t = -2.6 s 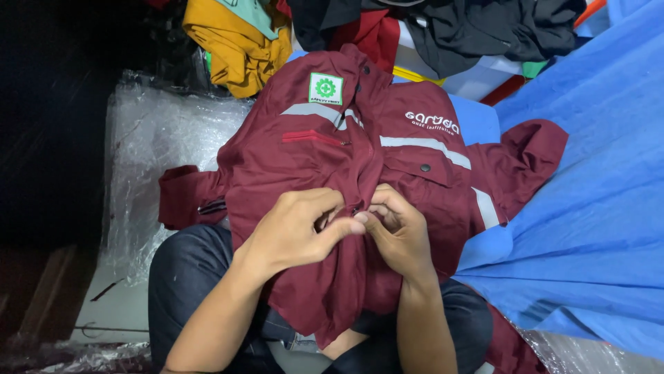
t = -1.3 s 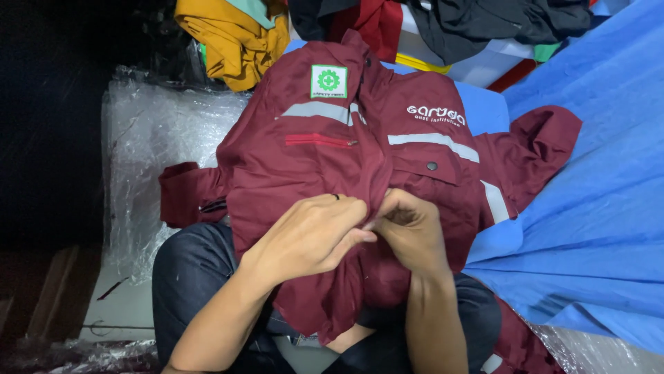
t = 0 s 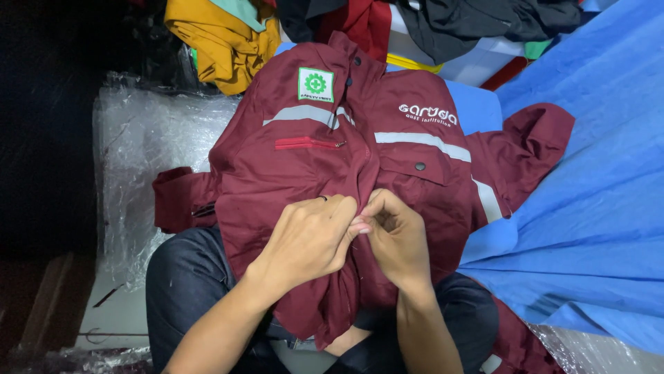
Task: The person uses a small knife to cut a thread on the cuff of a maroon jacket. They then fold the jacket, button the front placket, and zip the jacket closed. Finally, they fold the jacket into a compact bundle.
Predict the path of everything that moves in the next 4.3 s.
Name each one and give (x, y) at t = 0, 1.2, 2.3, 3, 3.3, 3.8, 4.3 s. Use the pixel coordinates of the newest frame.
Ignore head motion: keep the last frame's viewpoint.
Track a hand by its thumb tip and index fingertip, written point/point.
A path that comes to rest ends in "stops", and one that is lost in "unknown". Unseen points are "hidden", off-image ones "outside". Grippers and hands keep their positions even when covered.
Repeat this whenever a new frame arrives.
left hand: (363, 223)/(343, 229) (346, 197)/(315, 208) (300, 177)/(303, 192) (257, 235)/(279, 213) (336, 329)/(307, 315) (328, 219)/(327, 224) (354, 230)/(345, 248)
right hand: (359, 209)/(364, 217) (344, 248)/(360, 255) (387, 224)/(376, 238) (412, 182)/(414, 216) (422, 178)/(425, 215) (423, 198)/(413, 200) (429, 186)/(415, 215)

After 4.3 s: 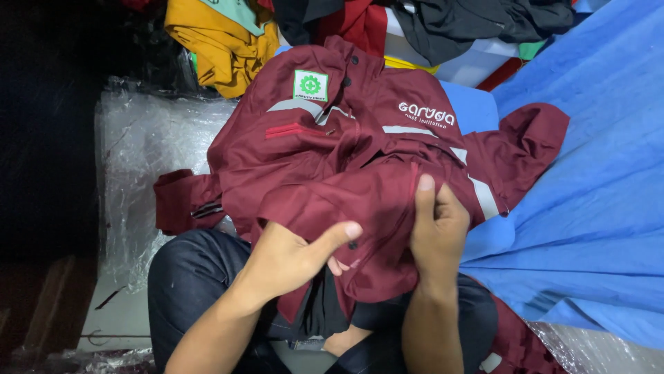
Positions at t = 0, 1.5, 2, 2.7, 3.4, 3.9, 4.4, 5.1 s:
maroon jacket with reflective stripes: (348, 179) (341, 183) (339, 184) (341, 182) (349, 191) (343, 207) (339, 222) (335, 237)
left hand: (352, 227)/(344, 244) (336, 255)/(330, 268) (327, 258)/(343, 265) (364, 272)/(320, 280) (354, 214)/(333, 207) (331, 304)/(309, 309) (319, 236)/(287, 263) (315, 224)/(316, 230)
right hand: (425, 183)/(412, 212) (390, 255)/(371, 256) (374, 252)/(371, 253) (371, 249)/(369, 258) (389, 190)/(410, 180) (388, 213)/(403, 207) (320, 315)/(336, 311) (410, 159)/(422, 162)

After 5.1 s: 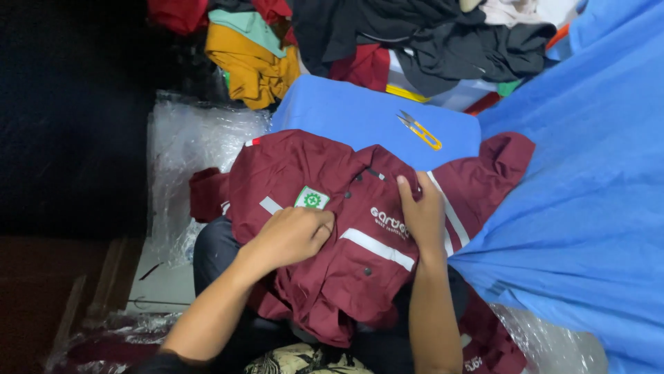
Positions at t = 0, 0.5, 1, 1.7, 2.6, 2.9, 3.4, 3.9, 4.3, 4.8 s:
maroon jacket with reflective stripes: (337, 234) (350, 250) (341, 246) (345, 205) (332, 220) (327, 221) (325, 227) (326, 230) (303, 229) (313, 219)
yellow thread snips: (420, 131) (420, 131) (420, 131) (429, 131) (166, 222) (189, 254) hidden hidden hidden hidden
left hand: (323, 224)/(323, 228) (342, 170)/(343, 178) (307, 173)/(301, 182) (352, 220)/(341, 217) (177, 222)/(182, 230) (191, 258)/(188, 254) (386, 219)/(382, 218) (376, 218)/(366, 208) (280, 250)/(279, 239) (396, 138)/(397, 132)
right hand: (399, 176)/(408, 178) (457, 214)/(459, 209) (425, 228)/(415, 221) (426, 144)/(432, 142) (432, 175)/(442, 165) (363, 193)/(373, 200) (348, 216)/(345, 205) (452, 196)/(492, 198) (375, 194)/(391, 192) (423, 174)/(417, 152)

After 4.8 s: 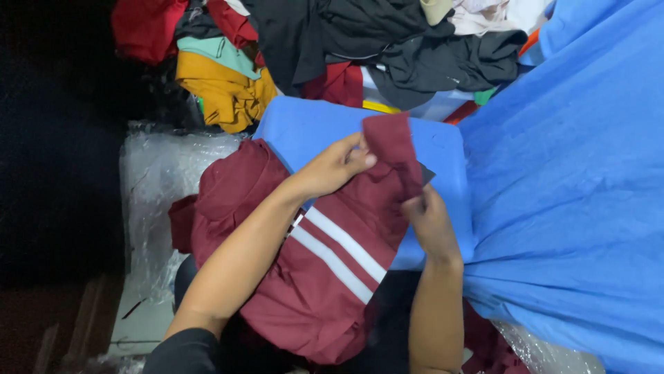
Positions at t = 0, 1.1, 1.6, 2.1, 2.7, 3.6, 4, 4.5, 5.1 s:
left hand: (375, 160)/(377, 152) (353, 223)/(328, 239) (326, 154)/(329, 178) (335, 166)/(345, 173) (363, 162)/(356, 139) (390, 180)/(372, 181) (386, 190)/(381, 181) (387, 167)/(382, 173) (388, 174)/(392, 182)
right hand: (406, 194)/(399, 171) (375, 200)/(352, 188) (424, 167)/(429, 186) (377, 187)/(382, 168) (375, 192)/(380, 183) (407, 180)/(390, 172) (391, 177)/(407, 167) (394, 178)/(397, 184) (396, 178)/(396, 184)

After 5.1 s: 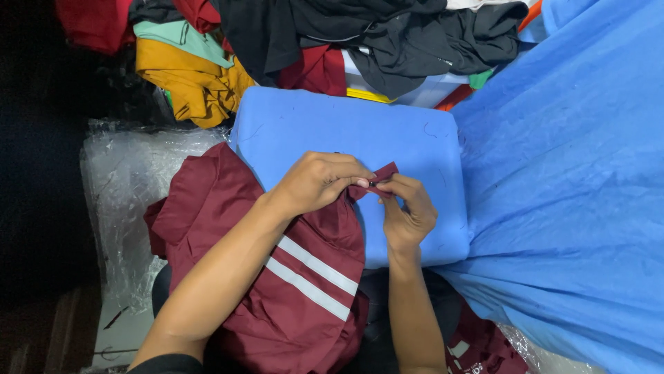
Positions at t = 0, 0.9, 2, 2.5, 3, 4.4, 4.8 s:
maroon jacket with reflective stripes: (270, 265) (266, 258) (273, 286) (268, 288) (281, 309) (311, 333) (325, 300)
left hand: (369, 175)/(374, 184) (371, 186)/(365, 198) (222, 190)/(181, 168) (332, 315)/(322, 324) outside/(403, 366) (282, 204)/(302, 194) (328, 200)/(316, 180)
right hand: (379, 178)/(378, 184) (376, 180)/(374, 184) (403, 167)/(417, 171) (396, 186)/(393, 185) (226, 282)/(254, 240) (338, 201)/(340, 196) (376, 175)/(383, 176)

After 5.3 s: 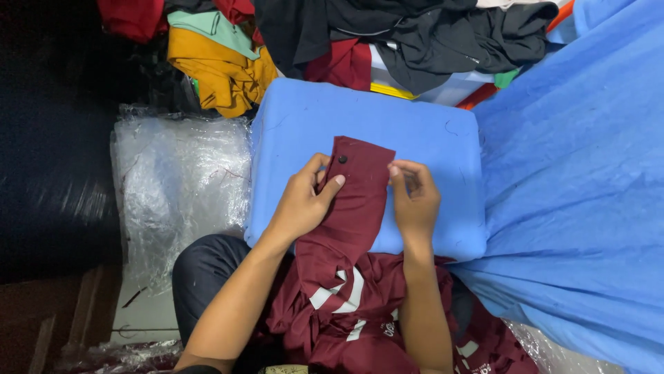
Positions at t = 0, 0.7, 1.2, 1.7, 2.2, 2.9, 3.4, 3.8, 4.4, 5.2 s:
left hand: (340, 181)/(344, 174) (332, 175)/(349, 163) (337, 176)/(354, 166) (341, 182)/(360, 172) (340, 194)/(363, 189) (329, 167)/(343, 161) (320, 159)/(331, 162) (326, 161)/(338, 163) (334, 169)/(346, 164) (337, 168)/(350, 158)
right hand: (392, 168)/(394, 161) (399, 185)/(384, 176) (383, 181)/(377, 174) (401, 182)/(403, 174) (376, 187)/(378, 186) (349, 207)/(340, 196) (332, 216)/(321, 213) (451, 196)/(462, 190) (430, 188)/(440, 170) (389, 160)/(392, 148)

